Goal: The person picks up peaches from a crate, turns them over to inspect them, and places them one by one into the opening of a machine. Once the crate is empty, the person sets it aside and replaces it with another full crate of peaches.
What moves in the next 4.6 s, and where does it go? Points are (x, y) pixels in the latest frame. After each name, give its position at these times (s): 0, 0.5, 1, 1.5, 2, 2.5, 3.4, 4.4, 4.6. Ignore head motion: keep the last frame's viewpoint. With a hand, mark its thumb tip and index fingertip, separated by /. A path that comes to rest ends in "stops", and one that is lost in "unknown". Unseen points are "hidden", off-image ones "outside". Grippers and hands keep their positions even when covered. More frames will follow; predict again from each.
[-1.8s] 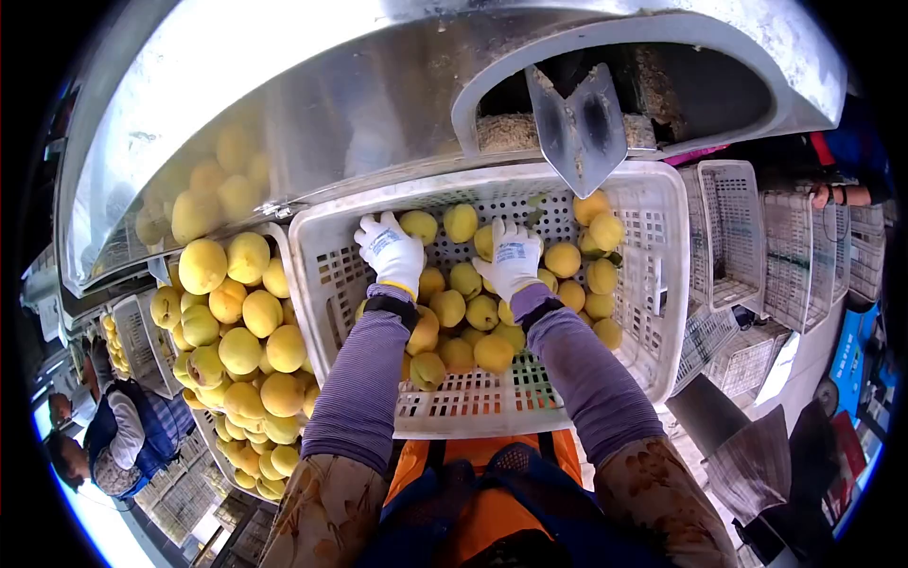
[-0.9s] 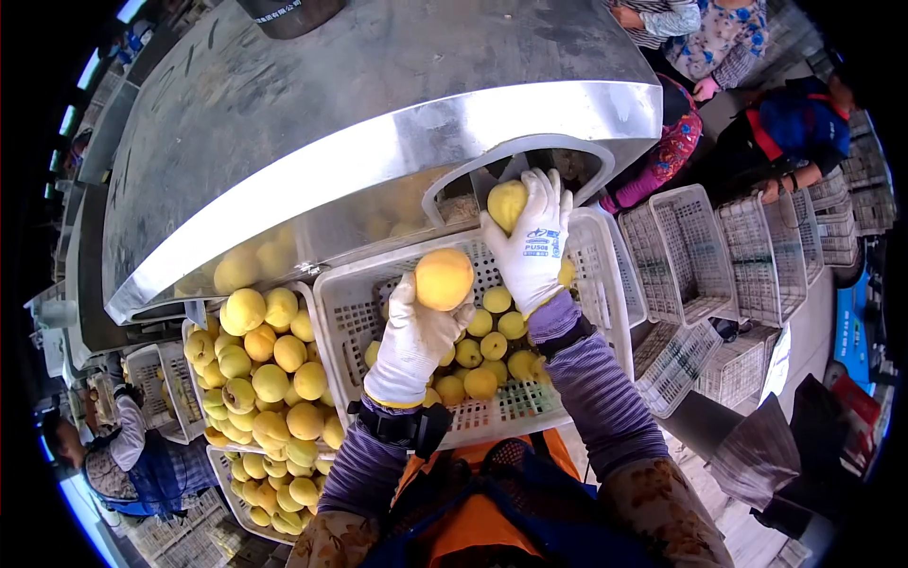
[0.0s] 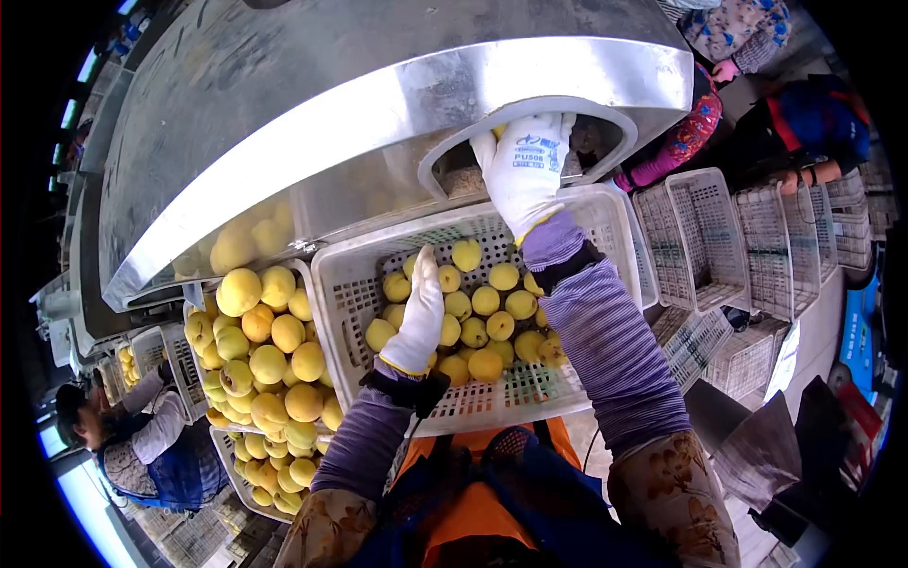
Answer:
yellow peach: (504, 275) (497, 277) (529, 253) (539, 181) hidden hidden hidden hidden hidden
yellow peach: (465, 254) (472, 249) (447, 245) (450, 240) (466, 229) (512, 118) hidden hidden hidden
yellow peach: hidden hidden hidden hidden hidden (446, 278) (457, 269) (510, 167) (514, 122)
left hand: (438, 259)/(428, 249) (483, 266)/(456, 239) (466, 283)/(428, 216) (479, 276)/(424, 209) (493, 263)/(443, 201) (453, 303)/(439, 268) (426, 269)/(468, 249) (411, 243)/(434, 227) (469, 275)/(440, 245)
right hand: (464, 134)/(513, 97) (498, 293)/(498, 262) (493, 281)/(547, 209) (507, 197)/(561, 138) (483, 183)/(561, 111) (498, 166)/(544, 134) (497, 292)/(539, 224) (486, 173)/(532, 130) (483, 137)/(543, 94)

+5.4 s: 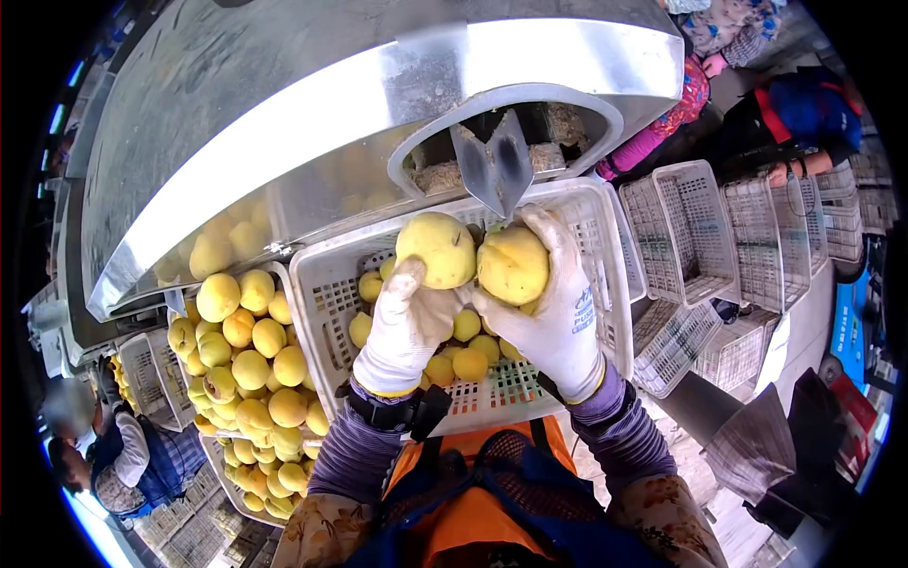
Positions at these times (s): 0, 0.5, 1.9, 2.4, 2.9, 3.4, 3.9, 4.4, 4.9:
yellow peach: (512, 264) (489, 134) hidden hidden hidden hidden hidden hidden hidden
yellow peach: hidden hidden hidden (493, 265) (488, 138) hidden hidden hidden hidden
golden peach: hidden hidden (450, 295) (438, 270) (428, 260) (474, 238) hidden hidden hidden
orange-yellow peach: hidden hidden (535, 224) (535, 224) (537, 225) (538, 226) (539, 226) (471, 246) (494, 252)
left hand: (412, 264)/(450, 229) (377, 252)/(410, 217) (453, 303)/(444, 281) (428, 272)/(444, 248) (421, 267)/(422, 217) (441, 247)/(450, 197) (446, 303)/(434, 275) (440, 296)/(424, 274) (435, 277)/(422, 277)
right hand: (478, 293)/(530, 212) (460, 133)/(511, 107) (479, 264)/(484, 241) (473, 288)/(504, 231) (459, 144)/(509, 112) (447, 269)/(502, 181) (530, 235)/(552, 206) (466, 259)/(495, 228) (483, 269)/(506, 227)

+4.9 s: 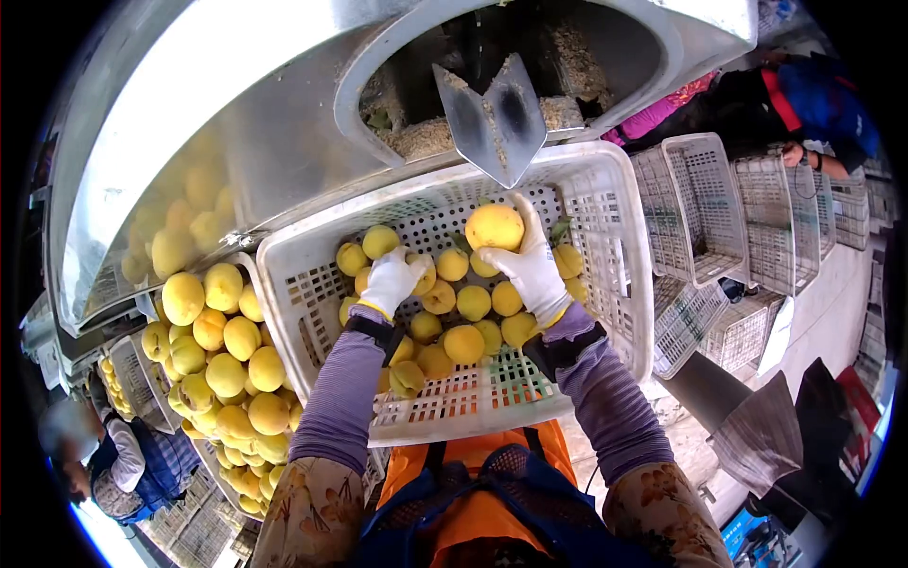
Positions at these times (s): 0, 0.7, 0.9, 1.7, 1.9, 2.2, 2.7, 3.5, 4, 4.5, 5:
orange-yellow peach: (494, 229) (502, 143) (494, 125) hidden hidden hidden hidden hidden hidden hidden hidden
golden peach: (420, 275) (381, 240) (383, 270) (490, 104) (477, 47) hidden hidden hidden hidden hidden hidden
yellow-green peach: hidden (485, 271) (485, 271) (485, 271) (485, 271) (477, 258) (524, 248) hidden hidden hidden hidden
yellow peach: (451, 264) (451, 264) (451, 264) (451, 264) (451, 264) (454, 261) (425, 246) (468, 222) hidden hidden hidden
yellow-green peach: hidden hidden hidden hidden hidden hidden hidden hidden (495, 311) (474, 287) (497, 121)
orange-yellow peach: hidden (442, 321) (442, 321) (442, 321) (442, 321) (442, 321) hidden hidden (417, 293) (422, 290) (410, 281)
left hand: (426, 257)/(411, 258) (356, 240)/(386, 196) (341, 261)/(392, 224) (367, 246)/(384, 231) (438, 273)/(412, 258) (459, 276)/(452, 243) (416, 269)/(408, 194) (467, 275)/(386, 178) (456, 332)/(452, 288) (379, 273)/(426, 262) (336, 263)/(410, 236)
right hand: (481, 251)/(507, 200) (464, 174)/(545, 84) (462, 146)/(534, 70) (459, 122)/(536, 60) (427, 69)/(486, 48) (482, 263)/(477, 236) (473, 282)/(547, 181) (430, 249)/(511, 123) (485, 263)/(482, 242) (452, 315)/(470, 242) (468, 125)/(531, 63)

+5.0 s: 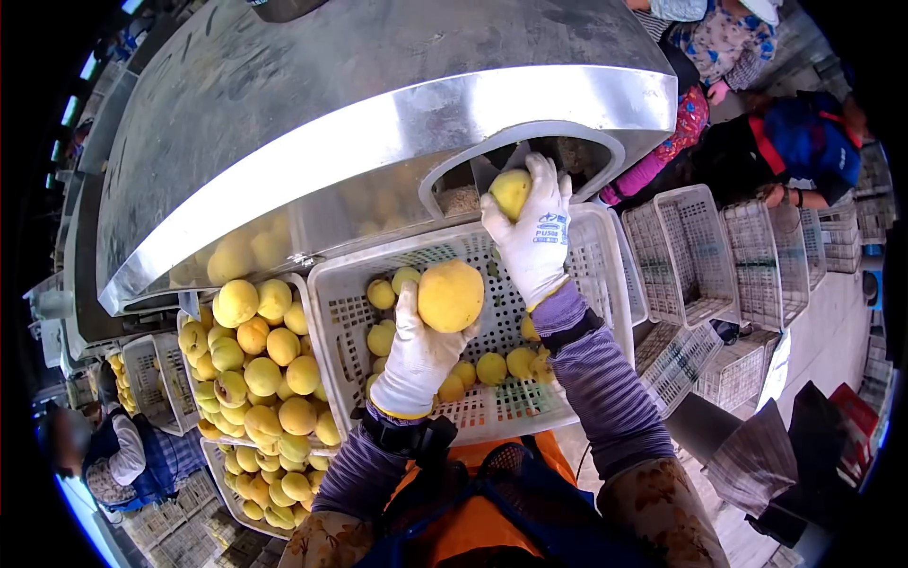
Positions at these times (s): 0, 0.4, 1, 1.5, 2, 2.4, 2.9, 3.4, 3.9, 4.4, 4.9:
orange-yellow peach: (450, 295) (462, 275) (501, 165) hidden hidden hidden hidden hidden hidden hidden hidden
yellow-green peach: (477, 322) (477, 322) (477, 322) (464, 308) (496, 282) (516, 191) hidden hidden hidden hidden hidden
yellow-green peach: (406, 280) (406, 280) (406, 280) (414, 276) (455, 286) (442, 285) (487, 269) (504, 153) hidden hidden hidden
golden peach: hidden hidden hidden hidden hidden (471, 338) (471, 338) (471, 338) (461, 347) (508, 272) (507, 149)
yellow peach: hidden hidden hidden hidden hidden hidden hidden hidden (407, 303) (438, 281) (451, 278)
left hand: (399, 279)/(448, 268) (432, 300)/(446, 240) (406, 288)/(406, 276) (431, 281)/(398, 274) (475, 308)/(438, 263) (467, 303)/(416, 246) (503, 304)/(455, 217) (439, 314)/(410, 279) (434, 342)/(435, 310) (412, 294)/(441, 258) (397, 256)/(461, 244)
right hand: (492, 194)/(534, 152) (473, 255)/(543, 165) (478, 181)/(518, 129) (458, 321)/(475, 288) (484, 311)/(507, 250) (492, 204)/(541, 163) (461, 320)/(508, 206) (469, 156)/(516, 127) (461, 360)/(462, 335) (477, 306)/(518, 227) (470, 156)/(521, 117)

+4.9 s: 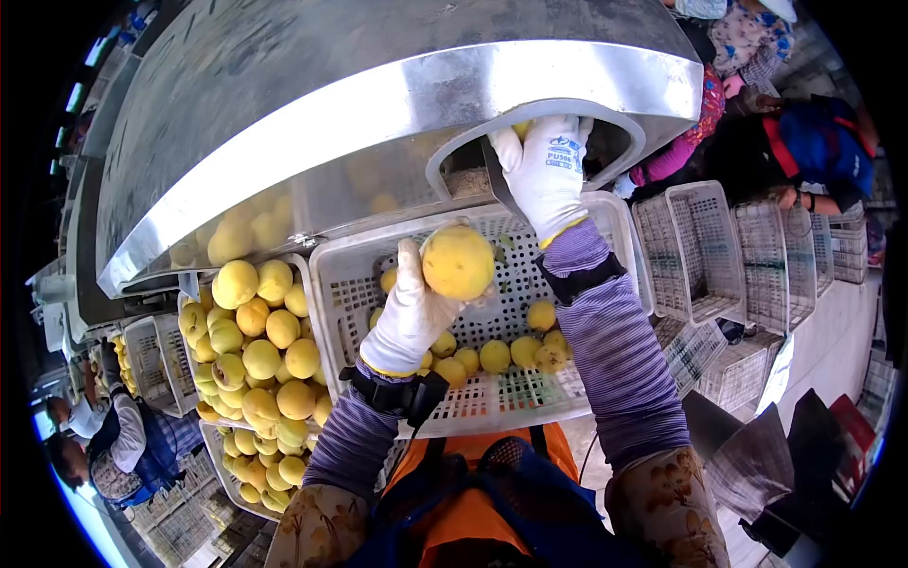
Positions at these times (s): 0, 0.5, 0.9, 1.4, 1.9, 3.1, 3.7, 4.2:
yellow peach: (457, 263) (519, 155) hidden hidden hidden hidden hidden hidden
golden peach: (542, 315) (542, 315) (542, 315) (497, 300) (521, 196) hidden hidden hidden
yellow peach: hidden hidden (401, 280) (458, 279) (433, 240) (513, 151) hidden hidden
golden peach: hidden hidden hidden hidden hidden hidden (442, 340) (461, 261)
left hand: (400, 238)/(469, 228) (392, 253)/(392, 238) (414, 292)/(394, 269) (432, 279)/(468, 267) (400, 238)/(443, 227) (444, 256)/(435, 231) (450, 348)/(444, 329) (442, 252)/(461, 230)
right hand: (481, 136)/(536, 98) (491, 165)/(542, 127) (518, 249)/(526, 241) (485, 324)/(499, 270) (487, 206)/(543, 159) (491, 157)/(535, 120) (518, 286)/(531, 255) (506, 279)/(544, 214)

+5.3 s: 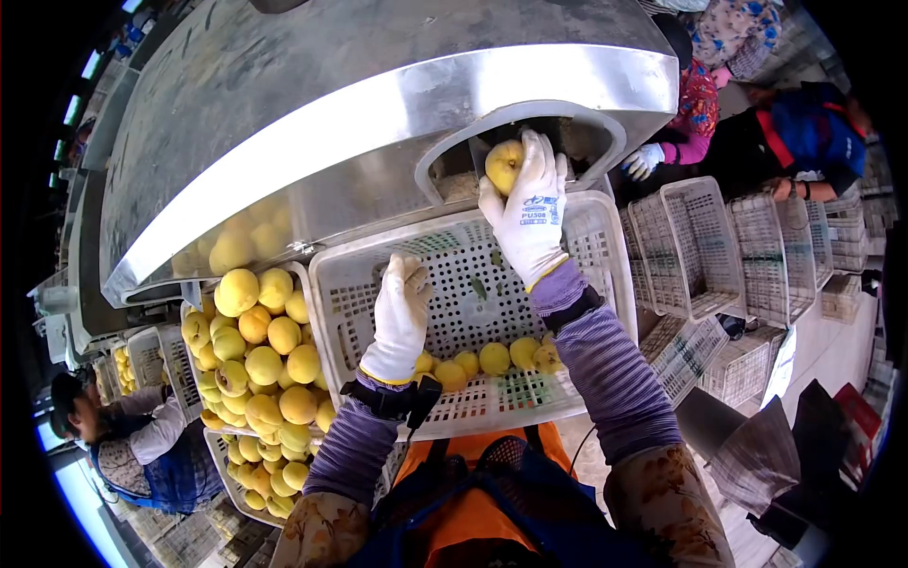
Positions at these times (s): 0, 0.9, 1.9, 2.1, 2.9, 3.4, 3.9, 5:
yellow peach: hidden (424, 314) (466, 243) (489, 246) hidden hidden hidden hidden
yellow-green peach: hidden hidden hidden hidden hidden (525, 279) (511, 176) hidden
orange-yellow peach: hidden hidden hidden hidden hidden (458, 284) (445, 274) (500, 135)
left hand: (391, 256)/(414, 259) (432, 307)/(420, 310) (426, 227)/(461, 216) (435, 229)/(462, 220) (455, 338)/(446, 314) (438, 285)/(465, 257) (412, 265)/(442, 253) (505, 361)/(494, 319)
right hand: (488, 181)/(528, 131) (524, 289)/(538, 266) (481, 163)/(538, 108) (457, 270)/(515, 199) (538, 299)/(550, 281) (502, 307)/(538, 243) (483, 174)/(530, 145) (468, 145)/(543, 95)

